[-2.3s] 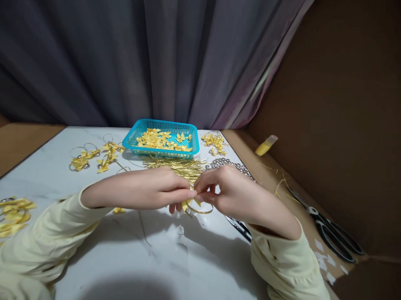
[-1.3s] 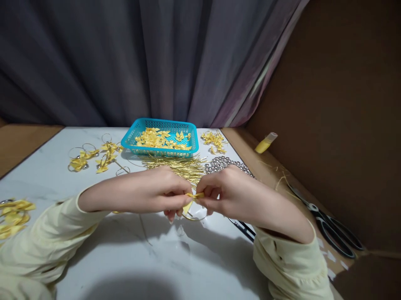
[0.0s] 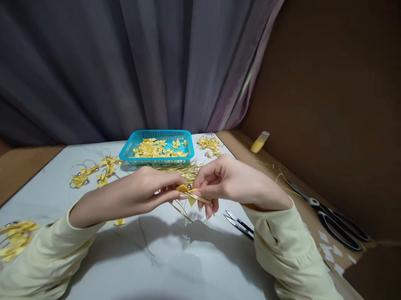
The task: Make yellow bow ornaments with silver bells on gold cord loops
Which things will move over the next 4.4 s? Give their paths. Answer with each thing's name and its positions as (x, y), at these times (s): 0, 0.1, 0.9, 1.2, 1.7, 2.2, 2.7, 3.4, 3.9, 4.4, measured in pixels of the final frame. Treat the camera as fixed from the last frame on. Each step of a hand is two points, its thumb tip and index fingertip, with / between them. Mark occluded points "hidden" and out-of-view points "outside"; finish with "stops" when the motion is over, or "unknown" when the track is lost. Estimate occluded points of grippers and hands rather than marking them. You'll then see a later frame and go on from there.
yellow bow ornament with bell and gold loop: (189, 194) (189, 195) (193, 188) (193, 186) (192, 185) (193, 190) (192, 183) (189, 199) (186, 208) (188, 190)
left hand: (184, 194)/(181, 197) (182, 193)/(181, 197) (185, 189)/(182, 199) (183, 186)/(183, 196) (184, 186)/(187, 197) (187, 192)/(185, 198) (184, 186)/(189, 198) (190, 202)/(187, 212) (183, 211)/(183, 229) (187, 189)/(180, 207)
right hand: (192, 202)/(196, 203) (190, 204)/(196, 206) (188, 195)/(198, 196) (193, 191)/(197, 191) (193, 189)/(198, 190) (193, 195)/(198, 196) (192, 192)/(197, 192) (196, 203)/(195, 212) (194, 211)/(193, 222) (201, 187)/(193, 189)

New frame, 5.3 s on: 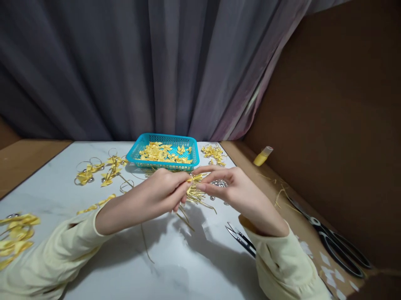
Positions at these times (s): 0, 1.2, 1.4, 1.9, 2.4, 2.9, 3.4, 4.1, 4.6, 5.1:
yellow bow ornament with bell and gold loop: (195, 182) (196, 201) (196, 203) (193, 215) (192, 221) (191, 224) (192, 226) (196, 225) (199, 224) (200, 225)
sewing needle with thread: hidden (229, 173) (225, 190) (202, 210) (207, 219) (203, 222) (200, 222) (202, 229) hidden hidden
left hand: (192, 183)/(186, 201) (197, 201)/(182, 220) (196, 202)/(180, 221) (192, 214)/(175, 233) (193, 219)/(172, 240) (191, 222)/(172, 241) (194, 226)/(174, 244) (193, 227)/(176, 246) (173, 231)/(189, 241) (189, 229)/(188, 243)
right hand: (195, 186)/(196, 194) (235, 171)/(232, 177) (227, 189)/(229, 203) (219, 216)/(205, 213) (225, 226)/(213, 222) (206, 222)/(209, 234) (201, 223)/(201, 231) (200, 225)/(200, 238) (201, 223)/(198, 230) (205, 225)/(198, 232)

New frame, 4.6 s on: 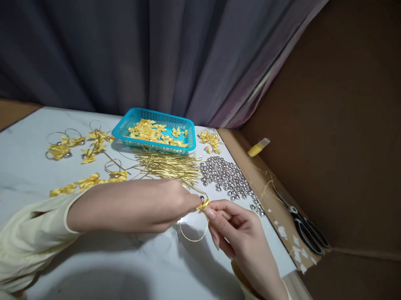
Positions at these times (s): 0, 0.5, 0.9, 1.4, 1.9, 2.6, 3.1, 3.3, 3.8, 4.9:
yellow bow ornament with bell and gold loop: (202, 208) (204, 209) (204, 206) (203, 204) (203, 207) (213, 205) (231, 210) (233, 211) (233, 210) (233, 218)
sewing needle with thread: hidden hidden hidden (210, 198) (209, 203) (226, 214) (238, 224) (236, 226) (238, 222) (243, 228)
left hand: (173, 214)/(190, 224) (193, 212)/(190, 226) (173, 211)/(194, 221) (167, 207)/(187, 216) (175, 209)/(187, 219) (213, 205)/(196, 227) (231, 209)/(208, 235) (232, 213)/(208, 235) (235, 210)/(209, 233) (237, 219)/(210, 240)
right hand: (205, 206)/(200, 213) (209, 208)/(200, 216) (209, 205)/(201, 214) (208, 202)/(204, 213) (209, 205)/(202, 212) (226, 223)/(220, 230) (238, 230)/(225, 237) (239, 233)/(229, 227) (242, 230)/(238, 235) (252, 237)/(245, 240)

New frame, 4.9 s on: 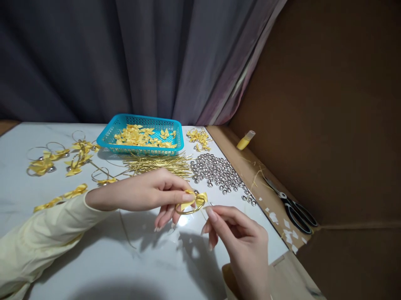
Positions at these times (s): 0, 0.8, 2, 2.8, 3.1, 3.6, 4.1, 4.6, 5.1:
yellow bow ornament with bell and gold loop: (195, 200) (189, 200) (198, 216) (198, 217) (199, 205) (203, 205) (203, 206) (204, 209) (203, 211)
sewing needle with thread: (206, 207) (218, 202) (213, 211) (222, 204) (213, 222) (208, 226) stops
left hand: (197, 200)/(179, 218) (191, 201)/(174, 218) (198, 212)/(186, 228) (199, 215)/(189, 229) (200, 204)/(191, 219) (203, 202)/(197, 220) (203, 205)/(200, 220) (202, 206)/(197, 223) (203, 208)/(197, 224)
right hand: (211, 212)/(207, 215) (221, 210)/(217, 211) (218, 219)/(218, 214) (231, 212)/(237, 208) (218, 228)/(222, 225) (211, 232)/(210, 229) (212, 228)/(211, 215) (207, 228)/(203, 230) (209, 231)/(205, 232)

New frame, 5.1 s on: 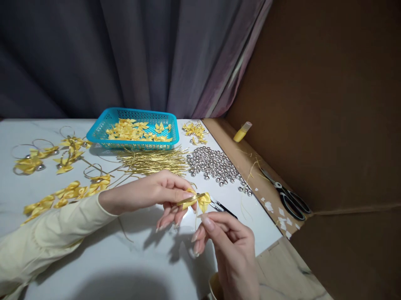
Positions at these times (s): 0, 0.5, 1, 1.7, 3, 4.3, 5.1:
yellow bow ornament with bell and gold loop: (198, 200) (198, 204) (196, 207) (195, 209) (189, 211) (192, 203) (194, 204)
sewing needle with thread: (201, 212) (201, 217) (201, 213) (202, 213) (194, 209) (197, 219) (201, 215)
left hand: (197, 197)/(191, 213) (196, 203)/(191, 217) (196, 205)/(183, 217) (197, 206)/(184, 221) (189, 209)/(177, 225) (194, 200)/(184, 217) (196, 201)/(185, 219)
right hand: (204, 219)/(200, 221) (204, 224)/(203, 228) (202, 220)/(200, 224) (204, 219)/(203, 223) (196, 213)/(197, 217) (199, 224)/(200, 215) (202, 219)/(200, 222)

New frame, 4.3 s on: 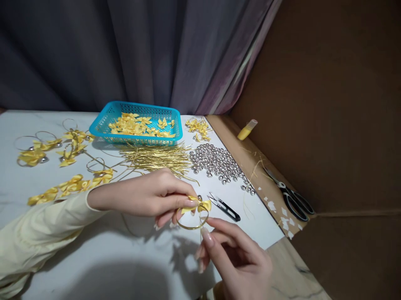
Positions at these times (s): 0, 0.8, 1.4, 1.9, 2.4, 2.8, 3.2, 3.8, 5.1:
yellow bow ornament with bell and gold loop: (197, 208) (199, 210) (201, 208) (211, 194) (210, 190) (208, 207) (206, 207) (199, 211) (194, 232)
sewing needle with thread: (202, 227) (206, 222) (201, 223) (215, 213) (216, 212) (217, 218) (215, 218) (283, 202) (245, 241)
left hand: (199, 205)/(187, 223) (202, 207)/(188, 226) (204, 206)/(189, 222) (211, 193)/(203, 210) (207, 187)/(208, 206) (206, 204)/(203, 223) (208, 203)/(196, 220) (200, 208)/(180, 225) (198, 225)/(169, 244)
right hand: (205, 233)/(205, 222) (208, 228)/(205, 230) (204, 230)/(201, 233) (218, 222)/(214, 223) (216, 227)/(216, 223) (217, 229)/(218, 227) (218, 230)/(216, 228) (284, 212)/(297, 199) (257, 253)/(263, 255)

